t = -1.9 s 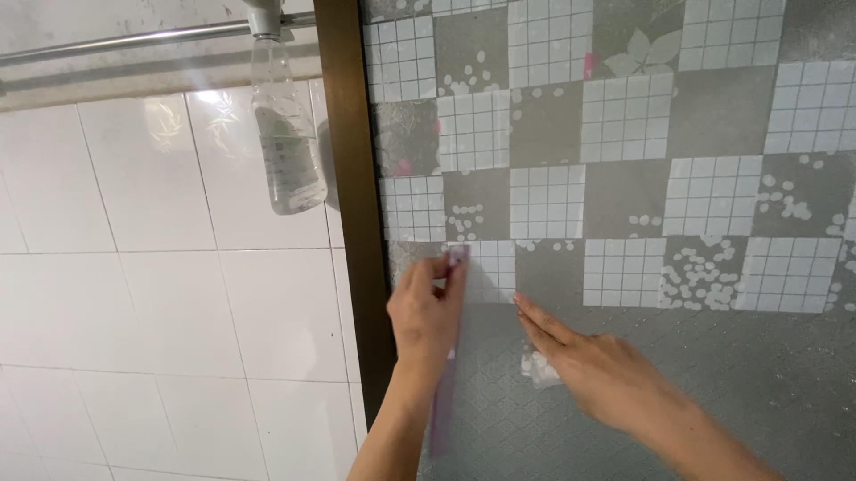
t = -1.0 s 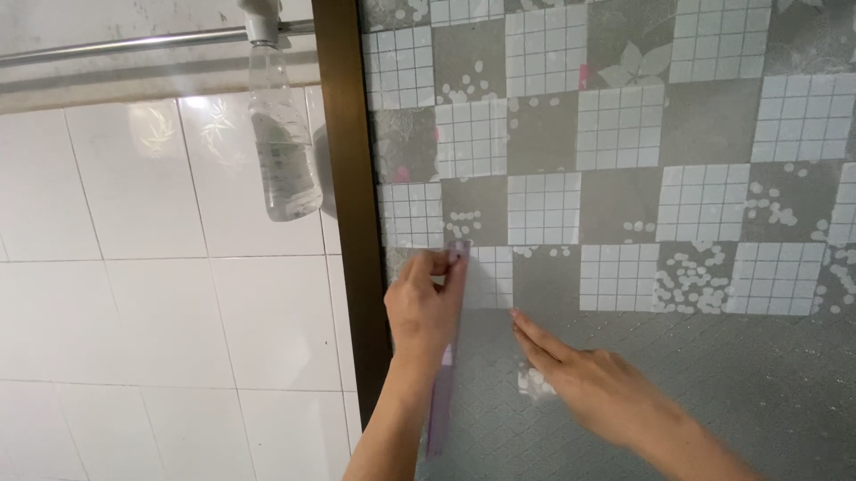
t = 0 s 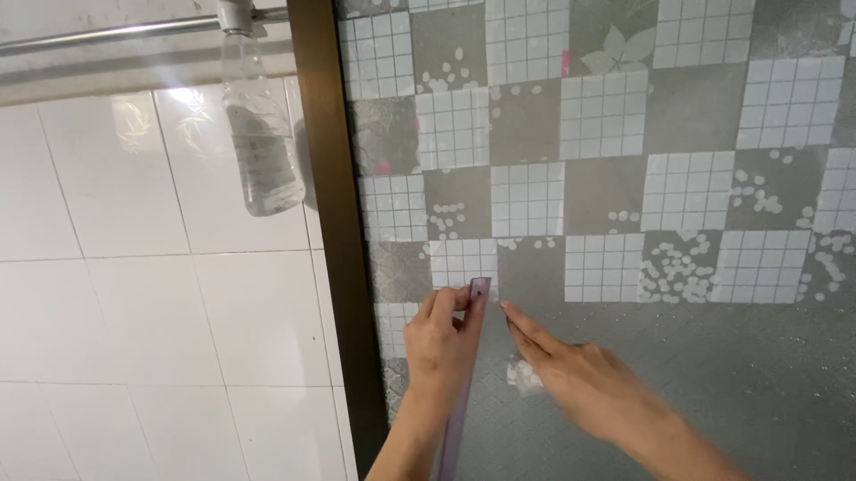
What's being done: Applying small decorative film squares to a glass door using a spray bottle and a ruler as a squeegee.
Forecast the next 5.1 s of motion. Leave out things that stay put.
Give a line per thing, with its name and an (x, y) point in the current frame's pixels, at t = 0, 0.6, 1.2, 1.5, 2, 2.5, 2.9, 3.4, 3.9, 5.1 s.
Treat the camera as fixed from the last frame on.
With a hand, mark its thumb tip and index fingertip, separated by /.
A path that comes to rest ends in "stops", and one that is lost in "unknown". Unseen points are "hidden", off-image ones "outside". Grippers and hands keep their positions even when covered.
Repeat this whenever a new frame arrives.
purple translucent ruler: (464, 381) (476, 351) (476, 383) (483, 451) (478, 406) (490, 409) (499, 448) outside outside outside
stack of decorative film squares: (527, 375) (549, 378) (588, 359) (577, 367) (573, 388) (583, 428) (592, 439) outside outside (615, 450)
left hand: (483, 295)/(467, 304) (501, 284)/(488, 283) (466, 291)/(467, 285) (546, 381)/(519, 377) (514, 388)/(513, 397) (522, 392)/(517, 385) (545, 442)/(522, 455) outside/(517, 472) outside (575, 472)/(544, 476)
right hand: (589, 373)/(510, 327) (598, 385)/(520, 338) (565, 369)/(579, 343) (554, 376)/(568, 356) (579, 388)/(585, 351) (590, 429)/(577, 375) (588, 429)/(592, 381) outside/(614, 469) outside/(567, 440) (583, 438)/(583, 417)

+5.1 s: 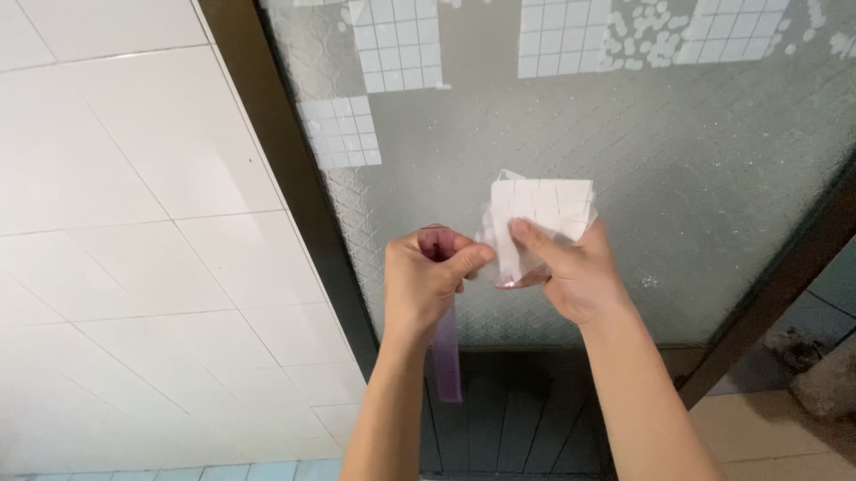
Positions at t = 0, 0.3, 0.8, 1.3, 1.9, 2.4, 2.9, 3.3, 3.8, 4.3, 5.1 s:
purple translucent ruler: (444, 321) (437, 321) (443, 319) (431, 301) (403, 277) (384, 259) (384, 234) (379, 236) (338, 260) (329, 234) (314, 237)
stack of decorative film squares: (539, 227) (549, 224) (539, 224) (532, 222) (595, 192) (510, 199) (493, 246) (501, 233) (544, 142) (466, 222) (455, 225)
clear film square with white dots: hidden hidden hidden hidden (438, 176) (443, 209) (445, 213) (430, 209) (457, 196) (417, 138) (410, 133)
left hand: (502, 249)/(476, 257) (492, 250)/(477, 247) (488, 244)/(471, 250) (484, 243)/(475, 238) (413, 194)/(412, 195) (426, 207)/(432, 192) (421, 207)/(419, 216) (414, 218)/(400, 220) (408, 215)/(428, 207) (409, 171)/(419, 153) (413, 167)/(409, 135)
right hand: (510, 219)/(514, 203) (523, 215)/(526, 197) (514, 225)/(517, 204) (509, 225)/(510, 204) (568, 192)/(569, 186) (491, 216)/(468, 184) (484, 262)/(446, 220) (486, 241)/(472, 231) (517, 153)/(507, 148) (504, 212)/(455, 199) (473, 206)/(476, 191)

